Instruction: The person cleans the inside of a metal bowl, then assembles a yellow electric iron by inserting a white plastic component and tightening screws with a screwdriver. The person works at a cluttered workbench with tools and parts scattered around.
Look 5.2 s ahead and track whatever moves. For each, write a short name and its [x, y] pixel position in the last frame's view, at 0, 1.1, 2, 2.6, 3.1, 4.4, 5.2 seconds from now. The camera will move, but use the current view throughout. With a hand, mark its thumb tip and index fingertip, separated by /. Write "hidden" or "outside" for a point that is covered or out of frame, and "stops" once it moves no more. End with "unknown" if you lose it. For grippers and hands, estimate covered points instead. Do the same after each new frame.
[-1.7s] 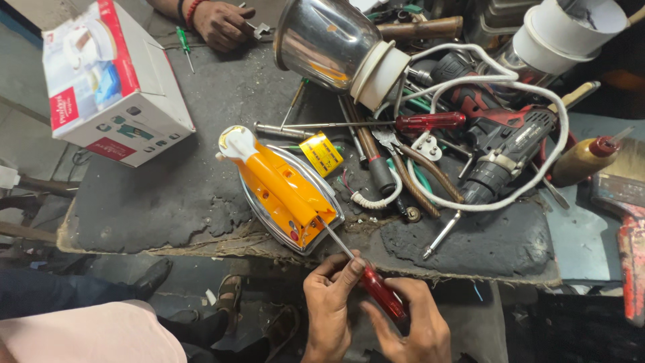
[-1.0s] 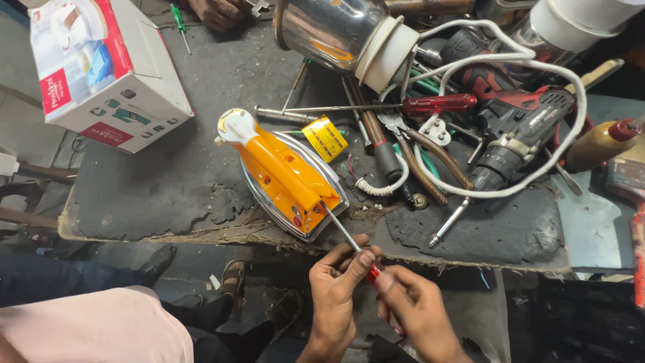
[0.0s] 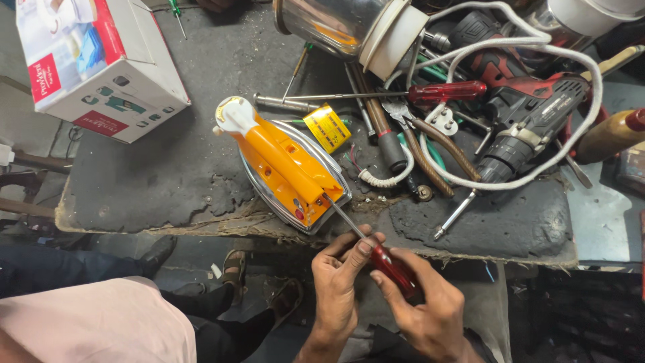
red-handled screwdriver: [381, 258] [449, 256] [430, 266] [423, 287] [423, 285] [463, 271] [436, 268]
white power cord: [394, 180] [394, 180] [394, 180] [394, 180] [394, 180] [394, 180] [328, 211]
small metal screw: hidden [408, 185] [381, 201] [358, 232] [358, 233] [424, 201] [379, 198]
left hand: [369, 245]/[369, 230] [370, 219]/[367, 203] [377, 222]/[368, 214] [350, 234]/[352, 222] [351, 236]/[357, 226] [381, 175]/[363, 147] [292, 264]/[283, 250]
right hand: [382, 276]/[396, 253] [452, 276]/[465, 255] [432, 288]/[442, 263] [429, 309]/[441, 279] [427, 303]/[444, 279] [457, 290]/[478, 272] [433, 287]/[456, 262]

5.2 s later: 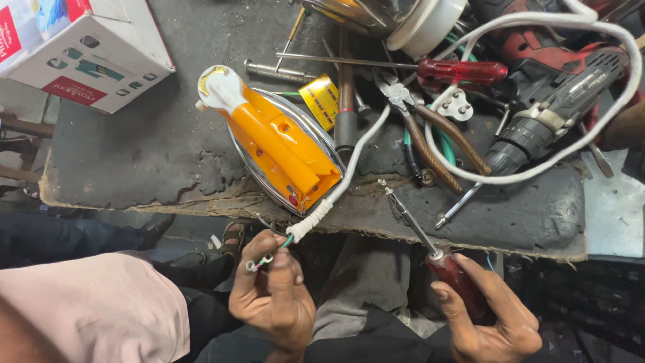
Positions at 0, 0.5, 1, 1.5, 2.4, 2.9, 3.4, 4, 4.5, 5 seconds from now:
red-handled screwdriver: [440, 262] [423, 259] [401, 257] [392, 258] [380, 253] [374, 249] [374, 249] [373, 246] [383, 244] [386, 247]
white power cord: [328, 204] [372, 228] [362, 228] [360, 228] [359, 229] [359, 229] [354, 228] stops
small metal screw: [384, 185] [361, 192] [335, 200] [324, 205] [317, 203] [314, 201] [314, 202] [311, 198] [319, 198] [319, 202]
left hand: [286, 254]/[277, 239] [314, 238]/[315, 219] [317, 232]/[306, 217] [316, 222]/[309, 210] [314, 222]/[309, 212] [318, 221]/[309, 211] [313, 216]/[300, 207] [316, 213]/[304, 206] [319, 211]/[303, 204] [316, 211]/[306, 200]
right hand: [436, 282]/[462, 258] [424, 282]/[445, 253] [407, 282]/[422, 249] [400, 284]/[409, 251] [388, 279]/[397, 248] [384, 274]/[393, 244] [383, 274]/[391, 244] [377, 270]/[386, 241] [390, 268]/[399, 239] [396, 271]/[403, 241]

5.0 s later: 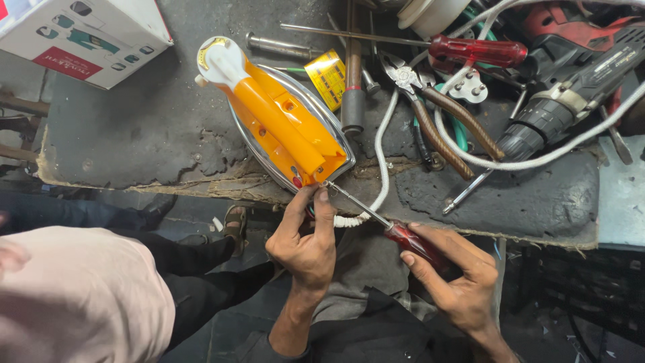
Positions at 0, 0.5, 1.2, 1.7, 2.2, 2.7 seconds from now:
red-handled screwdriver: [396, 232] [394, 232] [395, 226] [414, 227] [418, 237] [427, 241]
small metal screw: [328, 184] [326, 184] [331, 182] [348, 179] [345, 192] hidden
left hand: [324, 193]/[313, 181] [324, 194]/[314, 179] [328, 191]/[324, 174] [344, 196]/[327, 178] [344, 198]/[342, 183] [345, 201]/[350, 189]
right hand: [406, 256]/[415, 226] [404, 257]/[411, 227] [410, 251]/[412, 219] [430, 253]/[431, 222] [435, 261]/[433, 230] [444, 264]/[446, 231]

